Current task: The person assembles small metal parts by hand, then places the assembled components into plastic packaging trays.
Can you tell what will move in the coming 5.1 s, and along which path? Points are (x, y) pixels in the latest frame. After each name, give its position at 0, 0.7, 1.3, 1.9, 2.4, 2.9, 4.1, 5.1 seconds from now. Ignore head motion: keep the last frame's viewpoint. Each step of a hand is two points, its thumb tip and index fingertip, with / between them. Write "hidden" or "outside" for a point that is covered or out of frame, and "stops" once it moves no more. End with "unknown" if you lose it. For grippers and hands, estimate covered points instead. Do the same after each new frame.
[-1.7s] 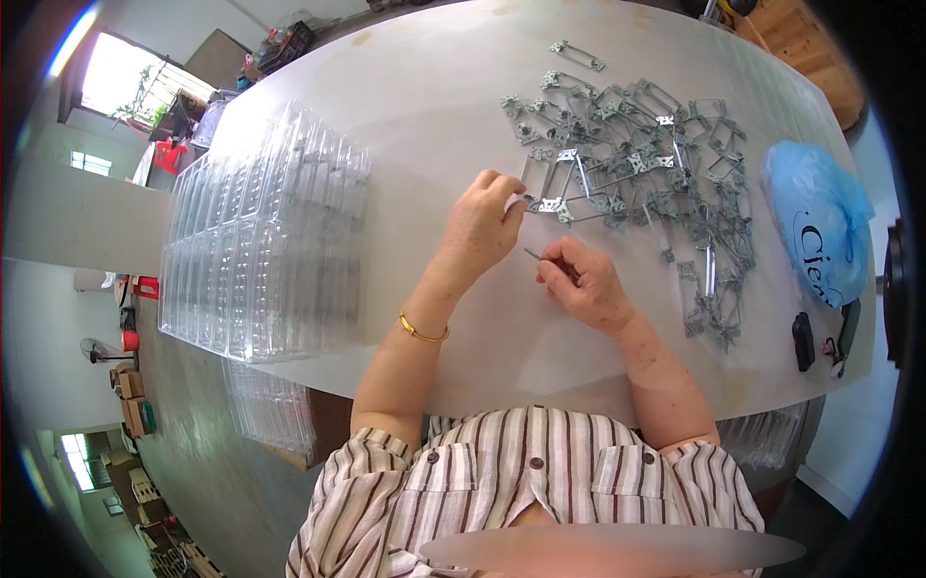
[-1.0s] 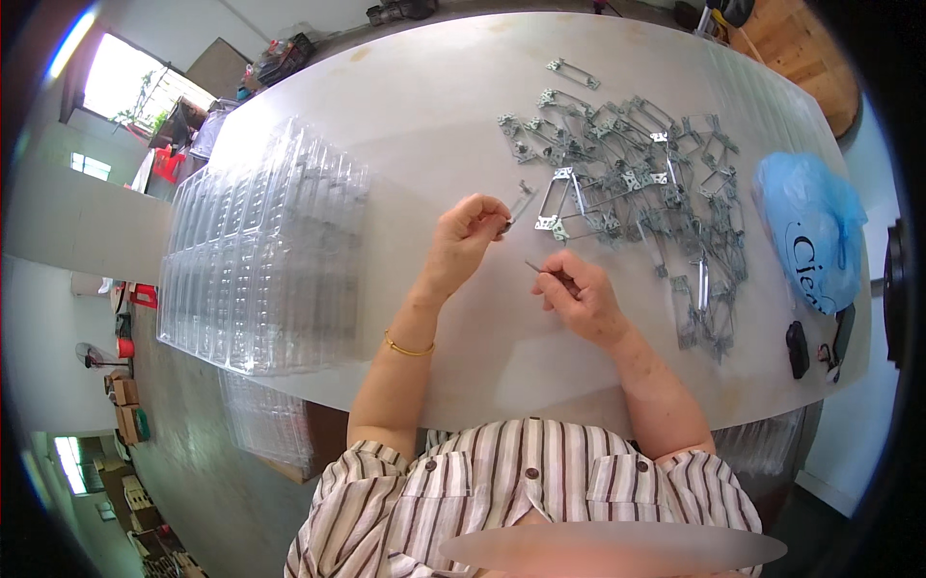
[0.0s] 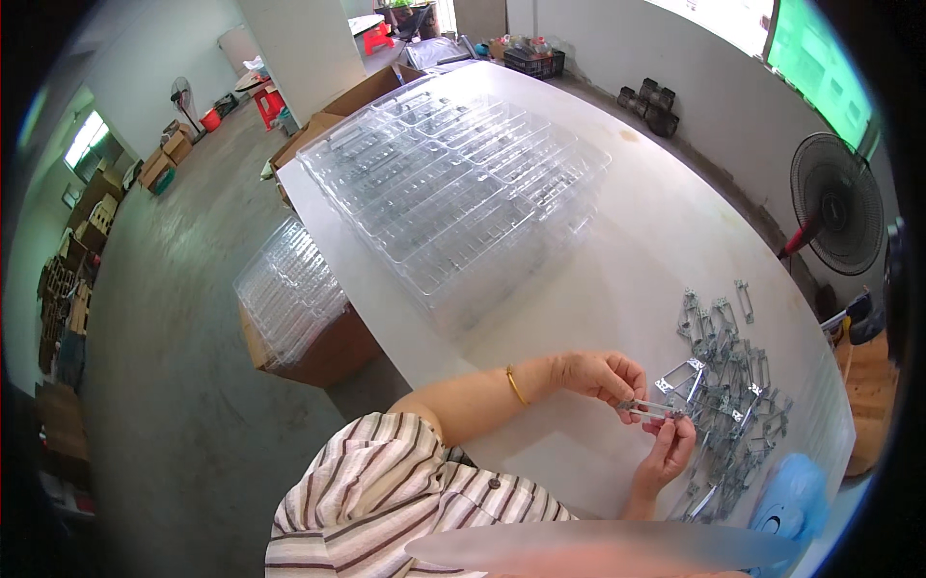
gray metal frame bracket: (650, 410) (639, 410) (637, 407) (635, 408) (636, 406) (635, 406) (633, 411) (631, 394)
thin metal hand tool: (676, 419) (665, 415) (664, 414) (663, 415) (662, 414) (661, 416) (657, 418) (651, 413)
left hand: (635, 395)/(640, 402) (641, 406)/(633, 412) (641, 406)/(632, 411) (641, 404)/(630, 411) (644, 397)/(632, 411) (642, 400)/(630, 414) (639, 408)/(627, 421) (631, 385)/(619, 399)
right hand: (671, 427)/(673, 419) (663, 422)/(663, 418) (660, 421)/(661, 417) (658, 421)/(659, 418) (658, 422)/(658, 418) (657, 422)/(657, 418) (656, 426)/(655, 419) (647, 421)/(648, 419)

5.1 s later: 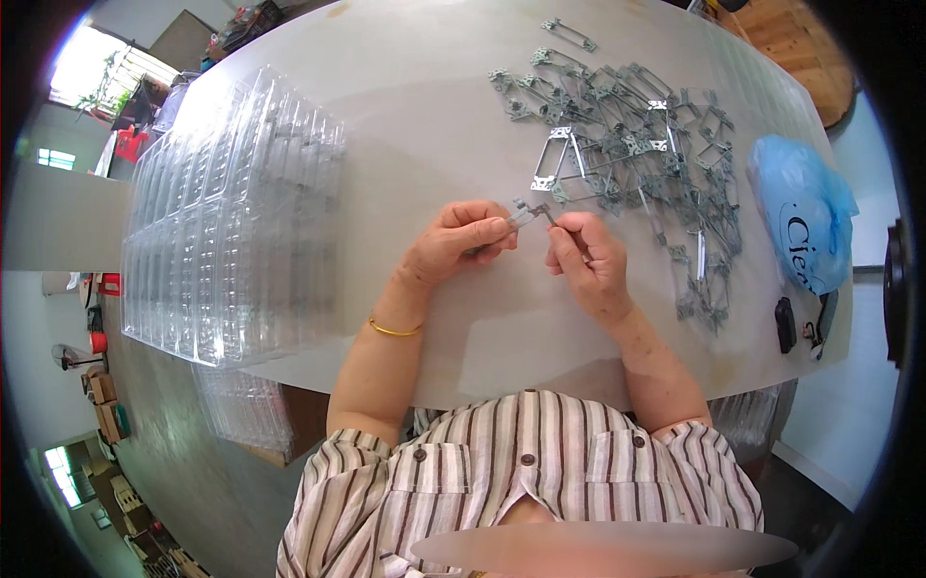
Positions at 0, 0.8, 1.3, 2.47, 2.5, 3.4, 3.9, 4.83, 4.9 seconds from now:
thin metal hand tool: (554, 224) (552, 222) (552, 223) (551, 219) (550, 220) (553, 229) (580, 228) (560, 224) (559, 224)
left hand: (501, 219)/(505, 241) (510, 235)/(502, 252) (518, 242)/(508, 254) (496, 209)/(500, 237) (497, 211)/(501, 237) (512, 236)/(506, 258) (505, 230)/(495, 261) (515, 234)/(508, 258) (514, 233)/(507, 258)
right hand: (557, 234)/(557, 232) (557, 233)/(558, 226) (558, 229)/(552, 217) (555, 224)/(554, 231) (555, 224)/(554, 231) (564, 214)/(546, 222) (582, 207)/(575, 221) (553, 229)/(551, 238) (552, 230)/(551, 238)

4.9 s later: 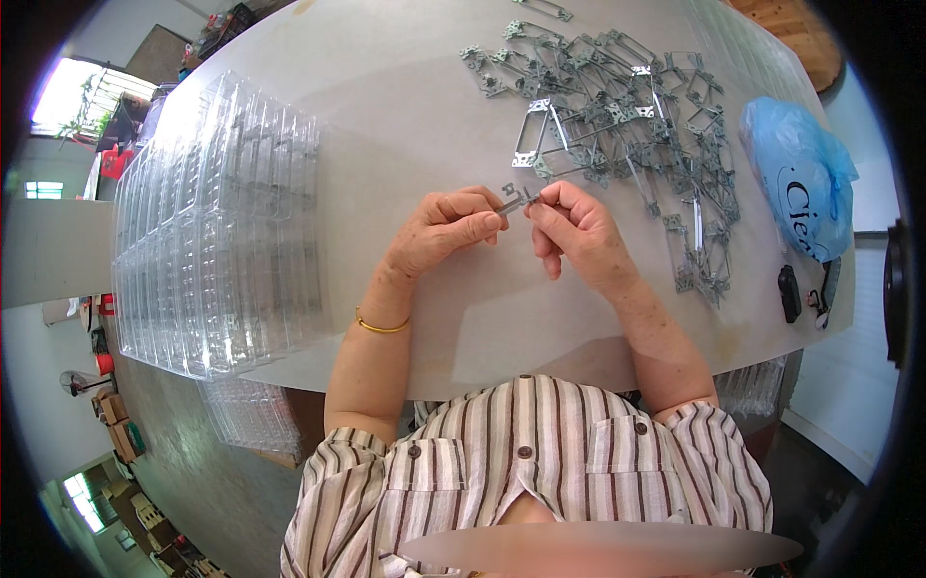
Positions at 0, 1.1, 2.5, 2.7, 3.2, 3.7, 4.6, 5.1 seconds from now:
gray metal frame bracket: (493, 212) (497, 188) (483, 219) (483, 217) (487, 215) (498, 219) (478, 217) (481, 219)
left hand: (496, 215)/(492, 241) (486, 223)/(499, 157) (492, 199)/(505, 215) (492, 200)/(504, 214) (494, 203)/(504, 213) (507, 223)/(508, 220) (475, 200)/(498, 210) (479, 201)/(499, 213)
right hand: (537, 209)/(537, 218) (547, 197)/(539, 197) (539, 208)/(531, 218) (539, 209)/(531, 219) (539, 210)/(533, 221) (540, 206)/(530, 206) (553, 190)/(544, 201) (536, 207)/(525, 209)

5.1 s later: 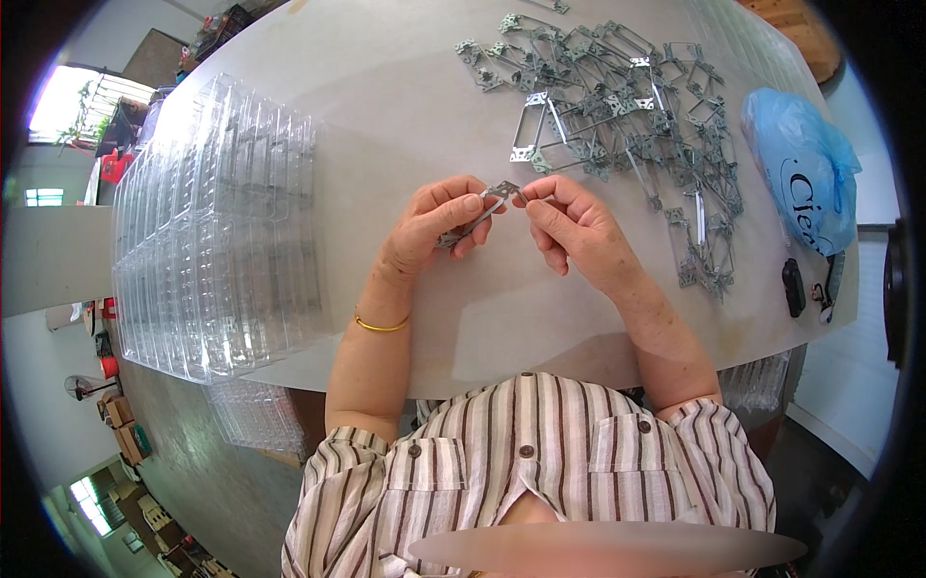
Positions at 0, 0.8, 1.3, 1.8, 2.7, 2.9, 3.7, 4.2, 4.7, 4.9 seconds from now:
gray metal frame bracket: (479, 215) (487, 227) (492, 243) (482, 219) (488, 218) (486, 205) (511, 195) (521, 187) (529, 189) (527, 179)
thin metal hand tool: (532, 199) (535, 222) (554, 216) (534, 196) (530, 214) (531, 202) (552, 170) (570, 164) (575, 160) (574, 148)
left hand: (476, 197)/(497, 209) (499, 226)/(503, 228) (499, 244)/(508, 246) (482, 202)/(503, 212) (501, 223)/(503, 208) (500, 214)/(496, 198) (477, 189)/(485, 174) (504, 203)/(505, 196) (508, 200)/(506, 196) (505, 193)/(503, 193)
right hand: (534, 202)/(523, 204) (542, 199)/(524, 210) (556, 188)/(555, 200) (550, 199)/(558, 195) (537, 222)/(531, 224) (544, 213)/(540, 217) (557, 185)/(552, 182) (572, 174)/(568, 170) (580, 167)/(573, 162) (582, 163)/(575, 156)

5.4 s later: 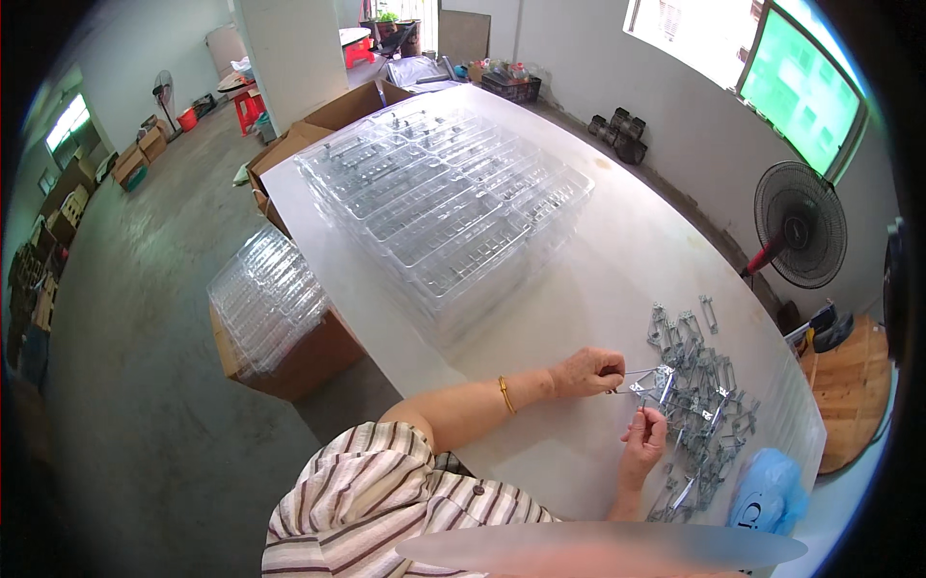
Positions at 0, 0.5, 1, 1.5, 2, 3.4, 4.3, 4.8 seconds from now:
gray metal frame bracket: (635, 380) (659, 403) (491, 127) (445, 128) (444, 137) hidden hidden hidden
thin metal hand tool: (642, 406) (632, 423) (619, 404) (619, 407) (619, 406) (624, 410) (603, 405) (600, 404)
left hand: (619, 379)/(617, 380) (631, 416)/(629, 411) (473, 129)/(467, 136) (436, 126)/(431, 125) (443, 139)/(435, 136) (574, 446)/(574, 433) (598, 403)/(599, 397) (598, 401)/(598, 395)
right hand: (640, 413)/(641, 412) (621, 412)/(621, 412) (618, 411)/(618, 411) (618, 414)/(619, 415) (619, 414)/(619, 414) (615, 412)/(620, 409) (601, 411)/(605, 407) (595, 412)/(602, 410)

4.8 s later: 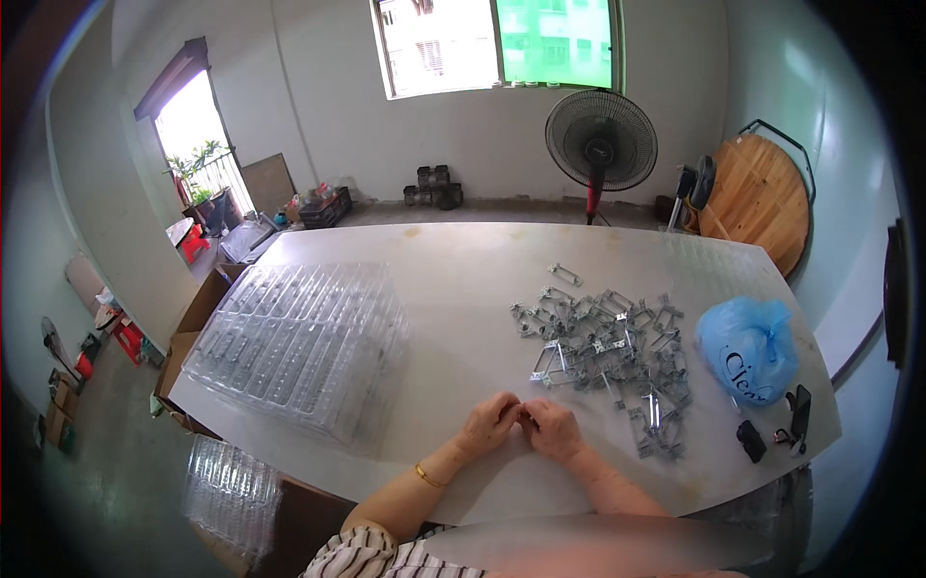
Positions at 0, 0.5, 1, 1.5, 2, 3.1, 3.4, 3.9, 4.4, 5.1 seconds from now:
thin metal hand tool: (522, 409) (522, 407) (522, 417) (508, 426) (494, 451) (519, 428) (562, 384) (572, 386) (572, 385) (552, 397)
gray metal frame bracket: (544, 361) (544, 361) (544, 361) (544, 361) (544, 361) (517, 376) (528, 398) (536, 408) (526, 406) (526, 404)
left hand: (519, 408)/(516, 404) (519, 408)/(516, 403) (518, 417)/(515, 413) (492, 393)/(499, 400) (520, 362)/(514, 367) (517, 392)/(512, 385) (526, 418)/(517, 395) (535, 414)/(534, 403) (521, 396)/(525, 415) (527, 407)/(528, 403)
right hand: (524, 417)/(527, 412) (524, 416)/(528, 410) (525, 422)/(527, 418) (517, 429)/(518, 424) (506, 457)/(502, 451) (519, 446)/(521, 440) (553, 390)/(557, 389) (565, 390)/(569, 389) (566, 392)/(566, 389) (555, 403)/(555, 403)

